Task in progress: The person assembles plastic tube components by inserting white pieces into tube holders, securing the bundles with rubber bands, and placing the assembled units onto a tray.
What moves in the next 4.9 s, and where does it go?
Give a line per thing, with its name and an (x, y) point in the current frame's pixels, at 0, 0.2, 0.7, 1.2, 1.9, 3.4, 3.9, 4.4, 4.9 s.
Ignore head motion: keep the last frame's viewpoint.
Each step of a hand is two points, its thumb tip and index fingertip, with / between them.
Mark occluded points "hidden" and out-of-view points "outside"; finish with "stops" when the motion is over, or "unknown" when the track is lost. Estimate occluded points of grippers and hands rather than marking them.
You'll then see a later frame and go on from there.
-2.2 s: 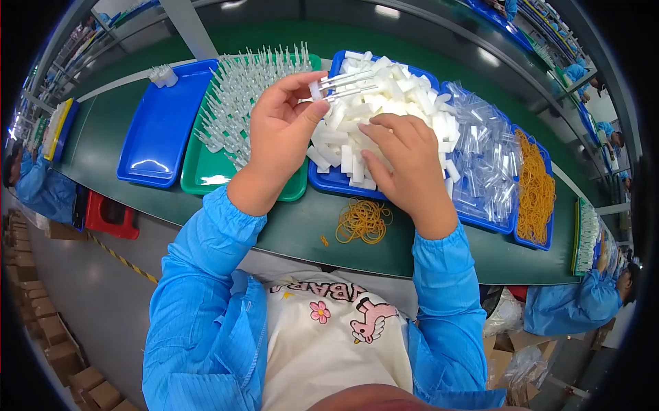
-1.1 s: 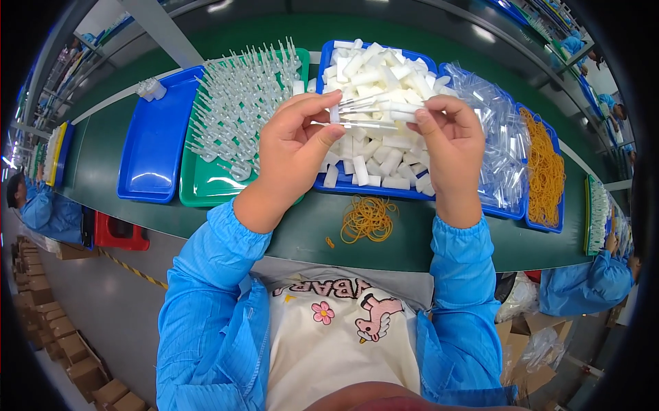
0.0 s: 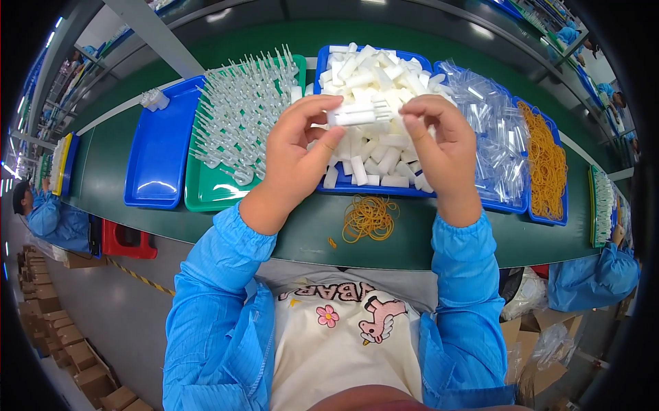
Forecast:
bundle of pronged plastic holders: (351, 114) (342, 105) (347, 111) (360, 126) (367, 135) (348, 117) (362, 129) (369, 136) (371, 139)
white foam sleeves: (355, 116) (346, 107) (350, 120) (364, 135) hidden hidden hidden hidden hidden
white foam sleeves: hidden hidden (408, 120) (400, 121) (372, 131) hidden hidden hidden hidden
white foam sleeves: hidden hidden hidden hidden hidden (405, 100) (410, 119) (397, 127) (377, 133)
left hand: (340, 132)/(338, 103) (332, 124)/(327, 95) (333, 125)/(333, 105) (345, 138)/(350, 116) (353, 145)/(362, 117) (340, 134)/(333, 102) (349, 144)/(345, 114) (352, 150)/(353, 118) (359, 156)/(365, 130)
right hand: (406, 123)/(407, 113) (407, 151)/(406, 134) (415, 124)/(416, 115) (416, 121)/(424, 108) (389, 138)/(392, 133) (412, 119)/(412, 97) (426, 112)/(423, 109) (412, 122)/(416, 110) (392, 137)/(395, 127)

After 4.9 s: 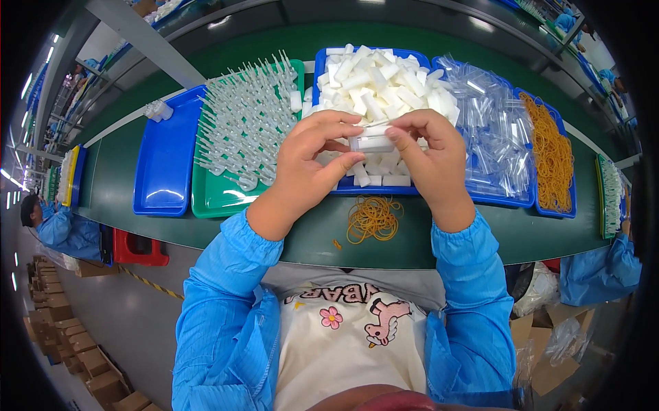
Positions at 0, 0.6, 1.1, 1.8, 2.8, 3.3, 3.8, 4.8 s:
bundle of pronged plastic holders: (369, 139) (347, 111) (357, 121) (371, 139) (342, 124) (359, 126) (365, 135) (371, 139)
white foam sleeves: hidden hidden (417, 108) (380, 130) (348, 113) hidden hidden hidden
white foam sleeves: hidden hidden hidden hidden (412, 131) (413, 118) (405, 121) (380, 128)
left hand: (358, 156)/(362, 130) (339, 134)/(329, 104) (344, 142)/(340, 115) (357, 159)/(363, 131) (334, 130)/(332, 111) (348, 147)/(346, 120) (353, 156)/(354, 127) (361, 160)/(366, 130)
right hand: (390, 136)/(393, 125) (396, 176)/(386, 161) (429, 108)/(429, 95) (397, 132)/(397, 124) (426, 139)/(418, 124) (420, 130)/(422, 117) (413, 138)/(412, 115) (398, 144)/(391, 129)

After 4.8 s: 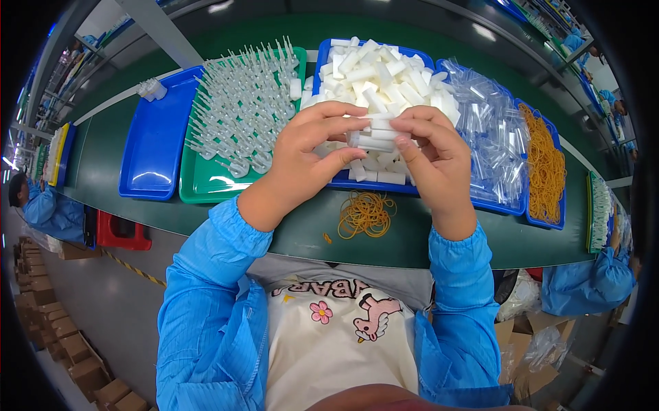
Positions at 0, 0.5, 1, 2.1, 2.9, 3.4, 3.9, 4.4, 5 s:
bundle of pronged plastic holders: (372, 135) (373, 139) (369, 130) (357, 120) (359, 123) (360, 126) (358, 122) (362, 127) (365, 133)
clear plastic tube: hidden hidden hidden hidden hidden hidden (476, 116) (425, 120) (408, 130)
left hand: (359, 154)/(368, 124) (360, 158)/(372, 126) (357, 151)/(363, 125) (346, 137)/(346, 111) (348, 139)/(347, 121) (350, 139)/(348, 122) (349, 135)/(349, 112) (353, 148)/(353, 120) (360, 163)/(356, 135)
right hand: (399, 141)/(393, 126) (395, 148)/(387, 130) (396, 140)/(394, 129) (476, 123)/(476, 97) (479, 117)/(478, 89) (478, 124)/(467, 100) (481, 110)/(480, 103) (437, 130)/(438, 111) (421, 140)/(421, 117)

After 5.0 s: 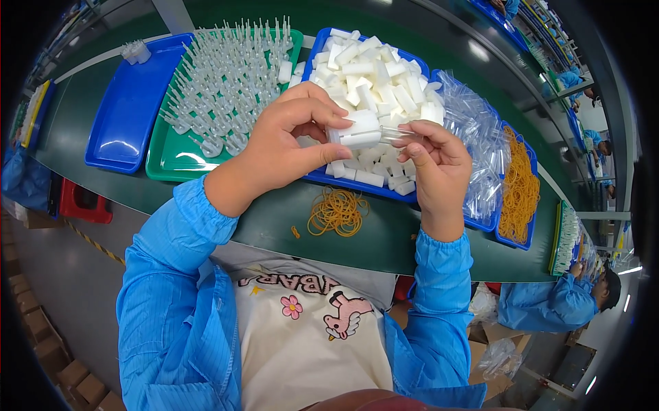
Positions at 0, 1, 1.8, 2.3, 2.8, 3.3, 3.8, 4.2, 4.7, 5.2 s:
bundle of pronged plastic holders: (354, 129) (351, 141) (359, 140) (348, 140) (350, 140) (348, 115) (349, 109) (351, 110) (351, 125) (351, 124)
clear plastic tube: (397, 134) (384, 139) (387, 139) (360, 147) hidden hidden hidden hidden hidden hidden
clear plastic tube: hidden hidden hidden hidden hidden hidden hidden (450, 123) (404, 130) (403, 123)
left hand: (343, 159)/(345, 130) (339, 158)/(359, 138) (341, 163)/(361, 141) (341, 175)/(344, 143) (335, 168)/(336, 143) (337, 142)/(343, 112) (333, 129)/(343, 90) (333, 124)/(345, 92) (331, 132)/(344, 109) (335, 134)/(346, 107)
right hand: (409, 146)/(413, 123) (402, 147)/(405, 127) (395, 147)/(405, 124) (354, 151)/(379, 123) (346, 152)/(376, 130) (429, 128)/(463, 96) (474, 152)/(482, 142) (454, 123)/(457, 117) (424, 136)/(424, 122) (422, 135)/(422, 119)

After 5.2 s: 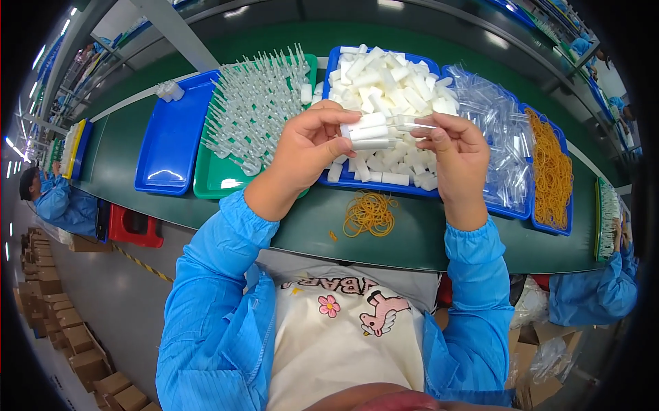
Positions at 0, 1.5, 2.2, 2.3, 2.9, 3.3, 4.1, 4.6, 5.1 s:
bundle of pronged plastic holders: (366, 133) (367, 137) (365, 141) (361, 136) (360, 147) (358, 146) (376, 149) (371, 152) (366, 147)
clear plastic tube: (414, 123) (405, 134) (399, 138) (398, 135) (387, 149) (386, 148) (405, 142) (392, 147) (375, 148)
left hand: (352, 144)/(358, 118) (356, 148)/(370, 132) (357, 143)/(369, 131) (356, 141)/(367, 128) (362, 163)/(359, 150) (361, 161)/(354, 149) (358, 168)/(370, 148) (362, 182)/(364, 154) (357, 178)/(353, 148)
right hand: (434, 131)/(432, 116) (422, 140)/(422, 124) (413, 147)/(413, 133) (408, 144)/(410, 130) (405, 160)/(409, 151) (400, 159)/(405, 154) (416, 148)/(426, 127) (392, 159)/(408, 133) (374, 161)/(388, 135)

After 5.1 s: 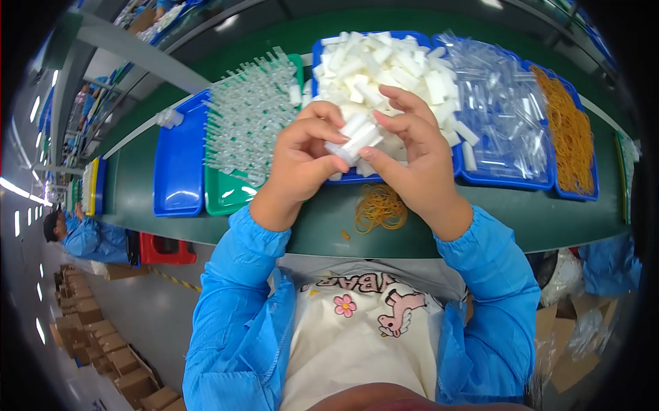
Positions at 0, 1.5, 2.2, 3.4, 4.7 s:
bundle of pronged plastic holders: (353, 140) (349, 121) (346, 120) (354, 123) (348, 137)
clear plastic tube: hidden hidden (401, 98) (389, 106) (379, 126)
left hand: (350, 174)/(339, 143) (333, 138)/(328, 106) (332, 137)/(332, 114) (347, 144)/(354, 119) (344, 145)/(348, 133)
right hand: (365, 152)/(374, 122) (479, 74)/(473, 53) (417, 105)/(418, 81) (406, 122)/(406, 102) (396, 139)/(391, 121)

